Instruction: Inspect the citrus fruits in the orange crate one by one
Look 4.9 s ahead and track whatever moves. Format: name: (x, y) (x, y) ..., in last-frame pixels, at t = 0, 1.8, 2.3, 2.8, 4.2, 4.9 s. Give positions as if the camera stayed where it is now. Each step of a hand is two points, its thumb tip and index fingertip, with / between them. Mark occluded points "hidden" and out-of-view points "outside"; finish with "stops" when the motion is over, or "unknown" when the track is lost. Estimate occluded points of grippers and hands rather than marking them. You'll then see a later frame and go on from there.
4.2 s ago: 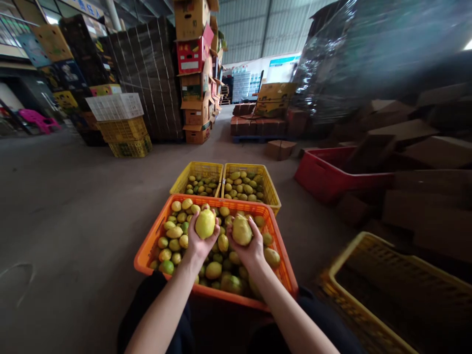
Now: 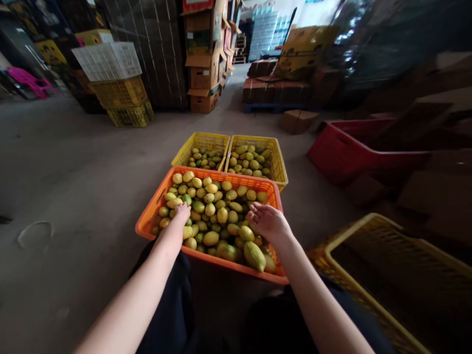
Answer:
round yellow lemon: hidden (121, 182) (204, 189) (222, 188) (229, 190) (228, 196)
right hand: (258, 208)/(259, 202) (169, 201)/(173, 195) (250, 180)/(246, 181) unknown

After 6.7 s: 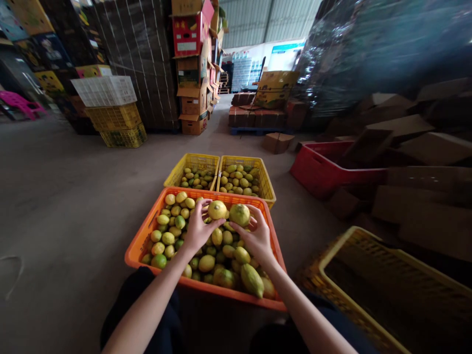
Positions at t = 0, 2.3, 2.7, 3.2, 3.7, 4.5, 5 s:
round yellow lemon: (217, 209) (206, 215) (210, 215) (210, 207) (217, 211) (218, 209) (206, 217)
green oval citron: (240, 214) (242, 234) (240, 227) (242, 220) (245, 219) (243, 218) (247, 222)
left hand: (226, 220)/(212, 203) (203, 211)/(215, 209) (206, 206)/(216, 211) (216, 210)/(208, 201) (226, 224)/(217, 204) (211, 205)/(214, 199) (203, 204)/(212, 208)
right hand: (231, 224)/(242, 208) (239, 219)/(233, 222) (241, 216)/(233, 220) (232, 223)/(241, 213) (234, 223)/(250, 212) (248, 211)/(245, 210) (248, 209)/(242, 212)

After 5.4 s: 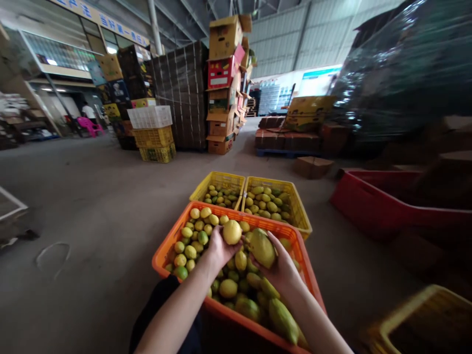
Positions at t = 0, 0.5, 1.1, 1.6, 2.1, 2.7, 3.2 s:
round yellow lemon: (232, 232) (221, 227) (234, 227) (236, 224) (240, 222) (238, 224) (232, 219)
green oval citron: (262, 248) (259, 254) (266, 233) (273, 237) (270, 229) (268, 229) (265, 227)
left hand: (224, 226)/(236, 223) (211, 222)/(221, 215) (226, 220)/(234, 217) (230, 216)/(241, 214) (235, 213)/(247, 216) (234, 219)/(242, 215) (226, 213)/(239, 213)
right hand: (264, 232)/(261, 235) (255, 236)/(255, 236) (268, 219)/(268, 220) (280, 223)/(274, 226) (272, 214)/(269, 219) (273, 215)/(269, 220) (271, 214)/(263, 218)

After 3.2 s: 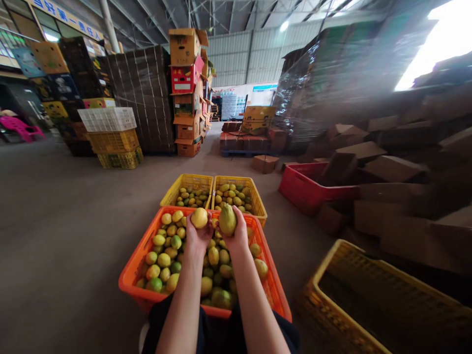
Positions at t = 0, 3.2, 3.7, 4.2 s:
green oval citron: (227, 219) (226, 276) (234, 273) hidden
large elongated green citron: (246, 299) (246, 299) (246, 299) (236, 275)
left hand: (194, 212)/(205, 210) (176, 282)/(173, 277) stops
right hand: (231, 207)/(225, 211) (224, 249)/(224, 255) (234, 267)/(241, 268) (232, 256)/(236, 257)

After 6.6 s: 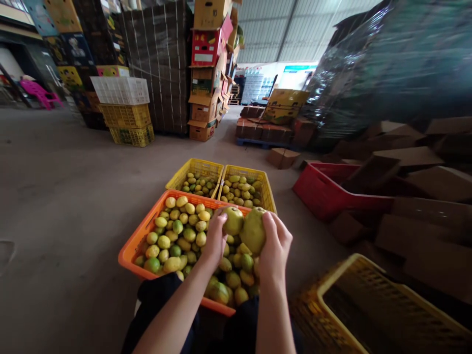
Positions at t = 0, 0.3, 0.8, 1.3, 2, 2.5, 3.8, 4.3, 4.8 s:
large elongated green citron: (254, 229) (259, 233) (243, 235) (242, 227) (240, 231) (249, 229) stops
oblong yellow-green lemon: hidden (222, 219) (218, 224) (223, 218) (213, 211) (210, 216) stops
right hand: (263, 211)/(252, 214) (259, 222)/(255, 216) (260, 229)/(239, 219) (253, 208)/(244, 213) (244, 214)/(242, 214) (257, 219)/(251, 218) (253, 220)/(248, 219) (258, 219)/(253, 219) (257, 224)/(254, 221)

